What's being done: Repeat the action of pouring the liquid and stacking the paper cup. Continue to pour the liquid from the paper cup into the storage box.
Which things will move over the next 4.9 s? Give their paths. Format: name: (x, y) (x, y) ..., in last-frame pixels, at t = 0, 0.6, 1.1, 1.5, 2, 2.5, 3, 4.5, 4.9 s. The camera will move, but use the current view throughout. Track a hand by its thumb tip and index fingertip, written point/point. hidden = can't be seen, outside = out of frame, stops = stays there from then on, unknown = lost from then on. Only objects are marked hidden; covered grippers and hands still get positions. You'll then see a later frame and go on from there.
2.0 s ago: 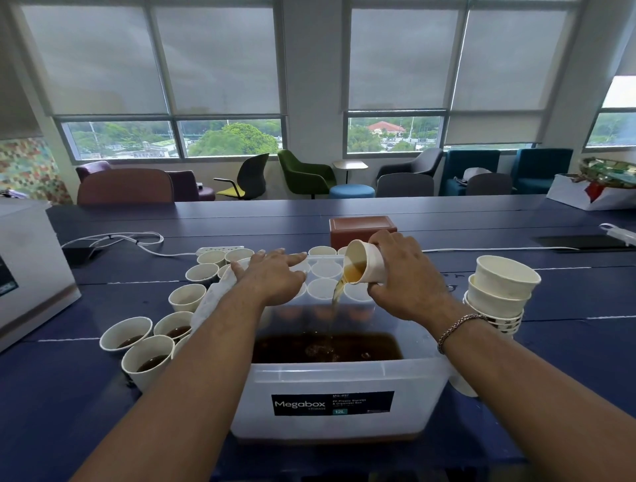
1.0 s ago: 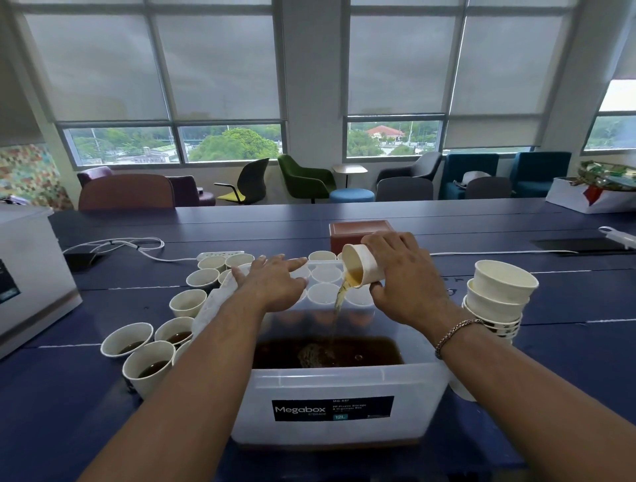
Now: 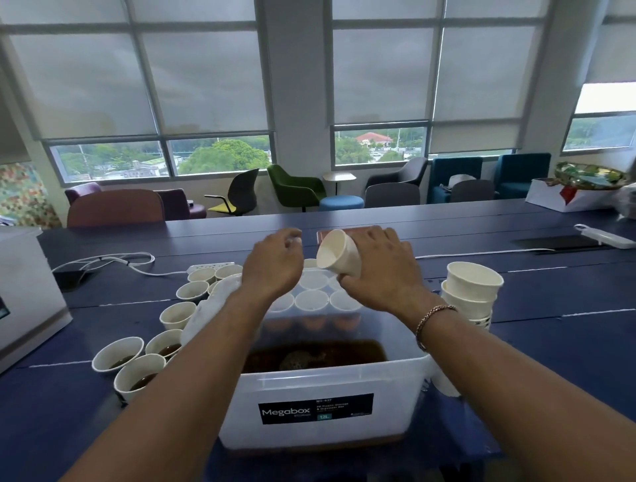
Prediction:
white paper cup: (340, 253) (476, 224) (470, 273) stops
blue and orange patterned paper cup: (346, 309) (346, 309) (346, 309) (346, 309) (346, 309) (368, 285) (352, 233) (335, 279) (336, 290)
left hand: (297, 234)/(300, 230) (458, 196)/(452, 199) (401, 218)/(400, 226) (332, 234)/(335, 238) (341, 241)/(348, 242) (345, 248)/(350, 244) (339, 207)/(337, 221) (283, 272)/(286, 263) (283, 275)/(286, 263)
right hand: (336, 274)/(347, 231) (457, 231)/(484, 182) (412, 230)/(425, 212) (353, 244)/(354, 249) (350, 281)/(349, 286) (374, 257)/(381, 273) (358, 191)/(362, 216) (325, 299)/(335, 261) (332, 317)/(337, 277)

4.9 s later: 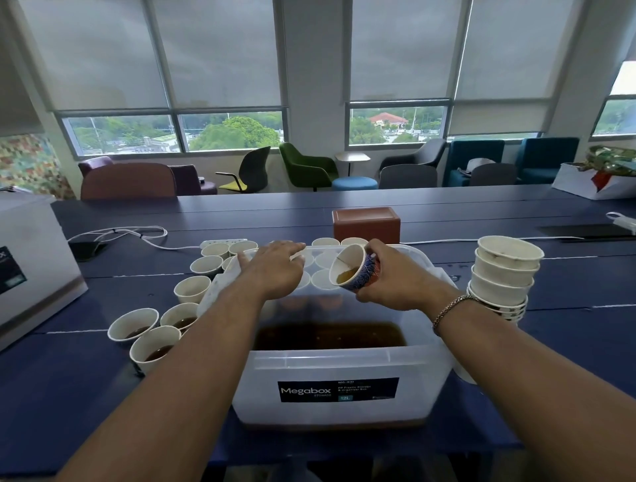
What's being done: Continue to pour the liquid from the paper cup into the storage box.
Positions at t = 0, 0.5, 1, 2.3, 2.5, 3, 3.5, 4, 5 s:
blue and orange patterned paper cup: (357, 269) (356, 278) (361, 256) (365, 246) (364, 246) (363, 244) (359, 232) (359, 239) (513, 222)
left hand: (302, 251)/(305, 239) (304, 253)/(304, 239) (303, 253)/(303, 240) (304, 254)/(304, 240) (304, 254)/(303, 240) (304, 253)/(304, 239) (304, 254)/(304, 239) (313, 228)/(316, 235) (461, 176)/(457, 198)
right hand: (353, 296)/(359, 255) (358, 306)/(357, 266) (357, 282)/(366, 239) (366, 271)/(372, 224) (369, 269)/(372, 224) (369, 261)/(367, 215) (367, 261)/(362, 209) (350, 260)/(369, 217) (480, 204)/(522, 164)

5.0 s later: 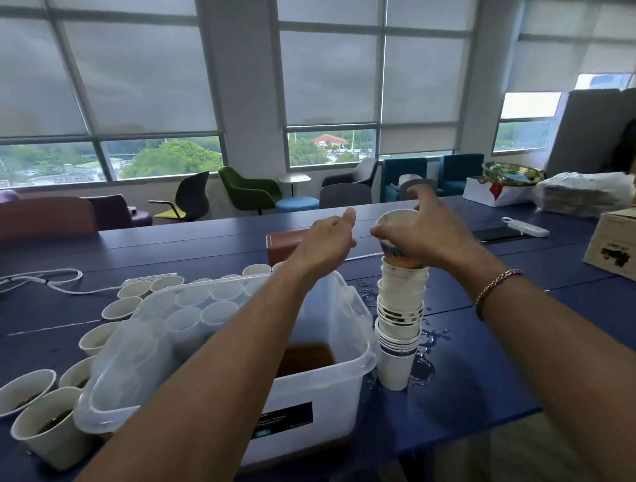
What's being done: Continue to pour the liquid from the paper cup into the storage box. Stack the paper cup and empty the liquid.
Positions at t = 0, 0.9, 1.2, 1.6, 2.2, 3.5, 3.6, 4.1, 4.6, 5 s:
blue and orange patterned paper cup: (400, 241) (404, 268) stops
white paper cup: hidden (288, 288) (288, 288) (293, 286) (273, 242) (279, 276) (279, 279) (277, 298) (283, 298) (286, 282)
left hand: (352, 204)/(356, 222) (276, 228)/(280, 245) (258, 239)/(261, 246) (261, 244)/(266, 250) (255, 205)/(253, 224) (221, 272)/(229, 277) (221, 277)/(227, 275) (221, 281)/(231, 271) (223, 286)/(230, 271) (222, 290)/(230, 270)
right hand: (370, 228)/(403, 190) (277, 241)/(279, 248) (284, 265)/(289, 271) (299, 286)/(303, 282) (278, 222)/(279, 230) (262, 296)/(269, 259) (263, 300)/(268, 264) (274, 327)/(269, 292) (282, 324)/(280, 287) (283, 307)/(286, 269)

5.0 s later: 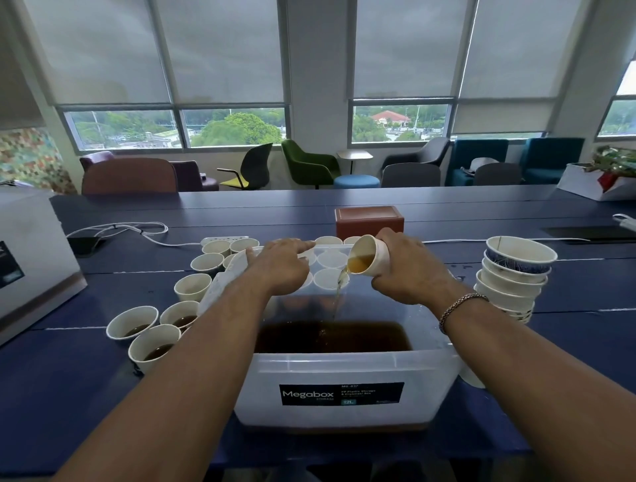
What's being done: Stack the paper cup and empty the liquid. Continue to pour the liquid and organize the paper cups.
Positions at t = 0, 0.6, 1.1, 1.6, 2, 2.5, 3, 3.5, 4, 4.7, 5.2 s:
white paper cup: (370, 256) (371, 249) (371, 249) (371, 248) (370, 246) (363, 231) (378, 223) (523, 190) (519, 246) stops
blue and orange patterned paper cup: hidden hidden hidden hidden hidden hidden hidden hidden hidden (356, 243) (365, 233)
left hand: (307, 256)/(313, 237) (309, 257)/(314, 237) (311, 257)/(314, 236) (312, 258)/(314, 237) (311, 257)/(314, 236) (311, 258)/(314, 237) (351, 192)/(367, 215) (511, 147)/(513, 165) (433, 169)/(433, 190) (337, 192)/(338, 196) (344, 193)/(346, 196)
right hand: (368, 281)/(373, 243) (372, 274)/(377, 232) (374, 274)/(377, 232) (374, 271)/(376, 226) (376, 266)/(375, 221) (375, 260)/(369, 207) (369, 243)/(392, 201) (506, 192)/(549, 139) (445, 177)/(466, 151) (366, 247)/(368, 247) (371, 232)/(372, 235)

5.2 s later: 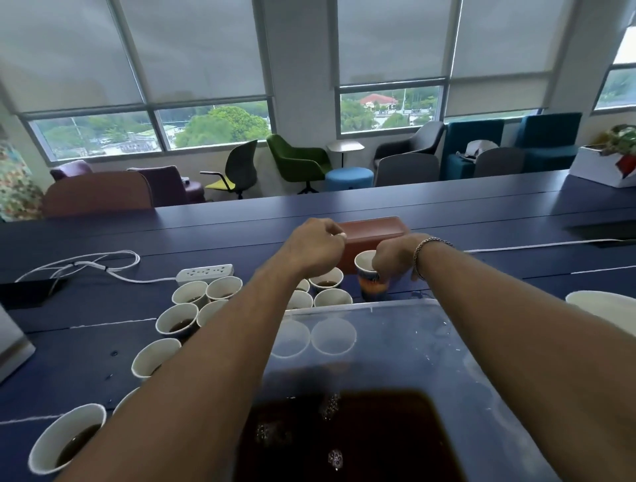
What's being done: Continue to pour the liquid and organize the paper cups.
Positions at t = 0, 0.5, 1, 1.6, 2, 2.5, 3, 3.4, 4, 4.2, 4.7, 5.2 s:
blue and orange patterned paper cup: (372, 273) (356, 246) (353, 267) (372, 286) (368, 300) (368, 316) (369, 301) (373, 286) (374, 283) (374, 283) (371, 280) (366, 269)
left hand: (343, 230)/(345, 230) (340, 209)/(335, 232) (332, 258)/(329, 264) (301, 303)/(307, 312) (300, 316)/(307, 300) (305, 321)/(306, 298) (308, 323)/(307, 297) (310, 327)/(306, 298) stops
right hand: (380, 273)/(381, 273) (377, 235)/(379, 234) (353, 328)/(366, 269) (366, 351)/(384, 286) (373, 380)/(381, 317) (386, 390)/(384, 331) (381, 374)/(383, 314) (383, 352)/(390, 289) (389, 346)/(390, 281) (392, 345)/(389, 280) (392, 339)/(386, 275) (392, 338)/(381, 271)

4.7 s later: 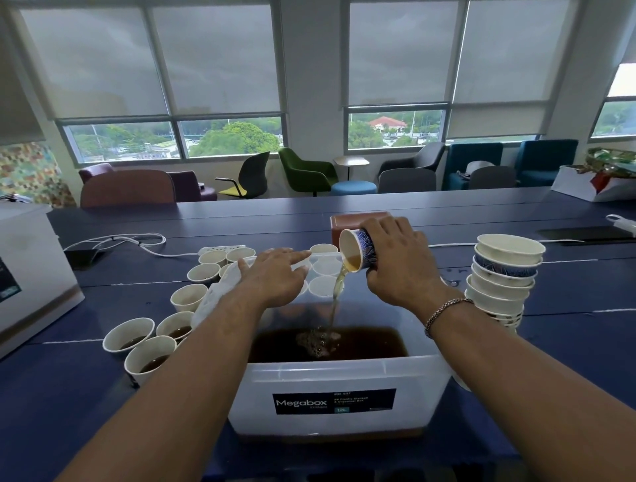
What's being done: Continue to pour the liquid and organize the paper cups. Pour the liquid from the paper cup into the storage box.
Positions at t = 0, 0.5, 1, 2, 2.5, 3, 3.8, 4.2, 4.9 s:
blue and orange patterned paper cup: (359, 249) (355, 240) (349, 244) (494, 188) (503, 215) (512, 241) stops
blue and orange patterned paper cup: (325, 295) (325, 295) (325, 295) (325, 295) (325, 295) (325, 295) (347, 293) (355, 229) (336, 207)
left hand: (308, 263)/(309, 246) (308, 263)/(309, 246) (308, 261)/(309, 247) (490, 163)/(482, 168) (390, 191)/(390, 204) (314, 235)/(312, 238) (322, 235)/(322, 234) (334, 202)/(325, 221) (317, 173)/(318, 191)
right hand: (364, 268)/(362, 222) (365, 267)/(357, 217) (350, 266)/(356, 220) (492, 204)/(528, 144) (419, 189)/(429, 176) (336, 249)/(340, 256) (350, 268)/(354, 274) (366, 208)/(367, 216) (326, 212)/(347, 188)

